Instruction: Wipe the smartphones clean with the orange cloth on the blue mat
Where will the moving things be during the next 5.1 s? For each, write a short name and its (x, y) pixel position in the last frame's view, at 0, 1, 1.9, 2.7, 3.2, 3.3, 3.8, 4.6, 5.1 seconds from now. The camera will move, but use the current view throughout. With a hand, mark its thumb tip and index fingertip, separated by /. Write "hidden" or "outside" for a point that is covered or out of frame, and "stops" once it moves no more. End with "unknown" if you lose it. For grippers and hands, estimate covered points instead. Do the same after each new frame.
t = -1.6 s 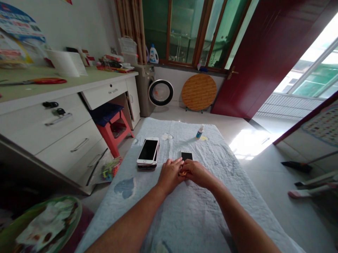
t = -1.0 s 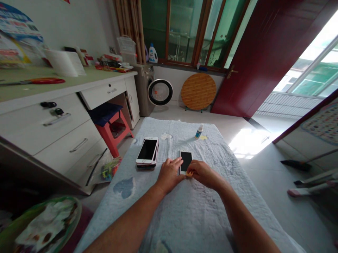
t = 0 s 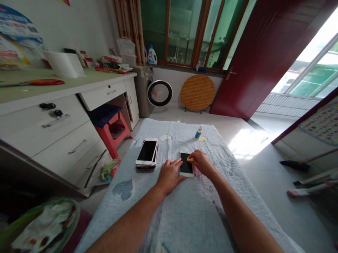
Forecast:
small orange cloth: (190, 160) (186, 172) (182, 158) (192, 160) (190, 148) (188, 148) (178, 149) (178, 148) (184, 149)
left hand: (186, 177)/(184, 162) (186, 176)/(183, 162) (186, 177)/(180, 155) (187, 178)/(183, 162) stops
right hand: (194, 160)/(188, 160) (188, 172)/(183, 175) (185, 160)/(180, 161) (194, 160)/(192, 160) (191, 150)/(188, 151) (190, 150)/(187, 150) (181, 150)/(177, 151) (181, 150)/(177, 150) (185, 149)/(182, 150)

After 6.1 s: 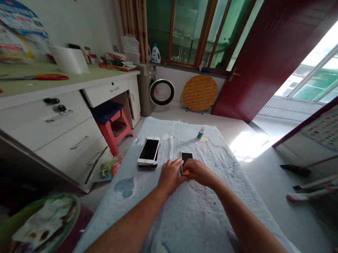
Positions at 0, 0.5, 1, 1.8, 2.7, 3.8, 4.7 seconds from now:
small orange cloth: (185, 173) (183, 152) (189, 150) (185, 172) (192, 163) (182, 146) (180, 146)
right hand: (188, 172)/(184, 175) (184, 152)/(182, 153) (189, 149)/(189, 150) (189, 174)/(185, 175) (197, 165)/(190, 166) (184, 148)/(180, 150) (181, 147)/(179, 148)

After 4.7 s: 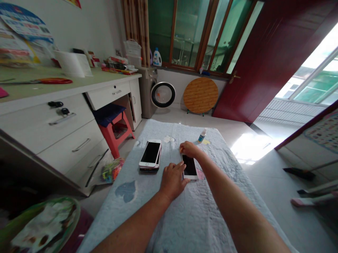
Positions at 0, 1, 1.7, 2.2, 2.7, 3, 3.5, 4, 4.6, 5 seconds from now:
small orange cloth: (181, 149) (194, 151) (198, 167) (201, 179) (198, 182) (193, 182) (188, 181) (192, 181) (199, 180) (206, 171)
left hand: (188, 179)/(186, 166) (190, 178)/(187, 165) (190, 180)/(187, 166) (189, 180)/(186, 166) (185, 174)/(187, 166) (185, 174)/(188, 166) (185, 174)/(187, 166) (185, 174)/(187, 166) (185, 174)/(188, 166) (196, 185)/(201, 177)
right hand: (183, 150)/(180, 151) (194, 153)/(192, 156) (198, 167)/(198, 173) (201, 179)/(201, 185) (201, 183)/(197, 183) (195, 180)/(193, 183) (191, 179)/(189, 183) (193, 179)/(191, 182) (202, 180)/(200, 181) (203, 171)/(202, 165)

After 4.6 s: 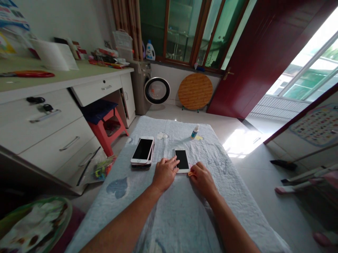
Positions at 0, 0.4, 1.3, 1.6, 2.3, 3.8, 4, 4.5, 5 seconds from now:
small orange cloth: (190, 174) (197, 165) (173, 146) (174, 150) (174, 169) (173, 157) (174, 149) (190, 143) (189, 157)
left hand: (177, 169)/(180, 161) (187, 178)/(192, 171) (189, 189)/(193, 174) (190, 189)/(192, 174) (191, 187)/(191, 171) (197, 193)/(191, 172) (195, 194)/(191, 173) (191, 189)/(192, 173) (182, 174)/(180, 164)
right hand: (193, 174)/(191, 174) (194, 166)/(193, 159) (174, 146)/(172, 146) (175, 149)/(173, 152) (176, 169)/(174, 173) (176, 159)/(173, 162) (176, 149)/(172, 151) (190, 144)/(187, 142) (190, 158)/(188, 160)

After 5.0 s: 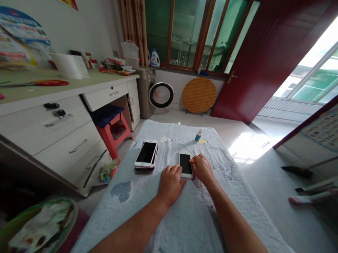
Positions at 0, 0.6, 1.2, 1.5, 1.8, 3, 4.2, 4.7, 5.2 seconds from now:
white smartphone: (185, 164) (185, 165) (185, 166) (187, 164) (188, 166) (181, 156) (181, 166) stops
small orange cloth: (193, 161) (187, 161) (182, 158) (186, 172) (194, 169) (193, 166) (182, 165) (184, 169) (185, 154)
left hand: (185, 179)/(184, 169) (182, 176)/(184, 170) (181, 175)/(181, 172) (183, 173)/(180, 175) (181, 174)/(182, 168) (180, 169)/(179, 155) (184, 180)/(178, 167) stops
right hand: (194, 162)/(192, 164) (190, 161)/(187, 161) (183, 160)/(180, 159) (186, 174)/(184, 175) (195, 171)/(193, 173) (193, 162)/(193, 163) (184, 166)/(180, 168) (187, 170)/(182, 172) (186, 154)/(184, 155)

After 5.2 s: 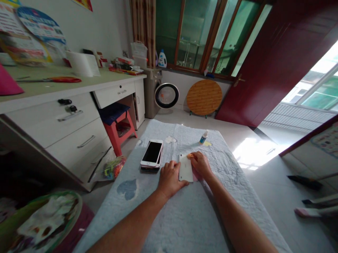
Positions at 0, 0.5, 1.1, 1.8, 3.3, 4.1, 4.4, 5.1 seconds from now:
small orange cloth: (190, 156) (190, 155) (179, 157) (188, 177) (186, 162) (191, 166) (190, 155) (179, 152)
left hand: (188, 183)/(182, 167) (188, 183)/(182, 166) (188, 182)/(178, 159) (185, 184)/(183, 164) stops
right hand: (191, 156)/(189, 157) (192, 156)/(189, 157) (181, 157)/(177, 158) (191, 178)/(186, 181) (187, 163)/(185, 166) (194, 168)/(192, 170) (193, 156)/(191, 153) (181, 153)/(179, 154)

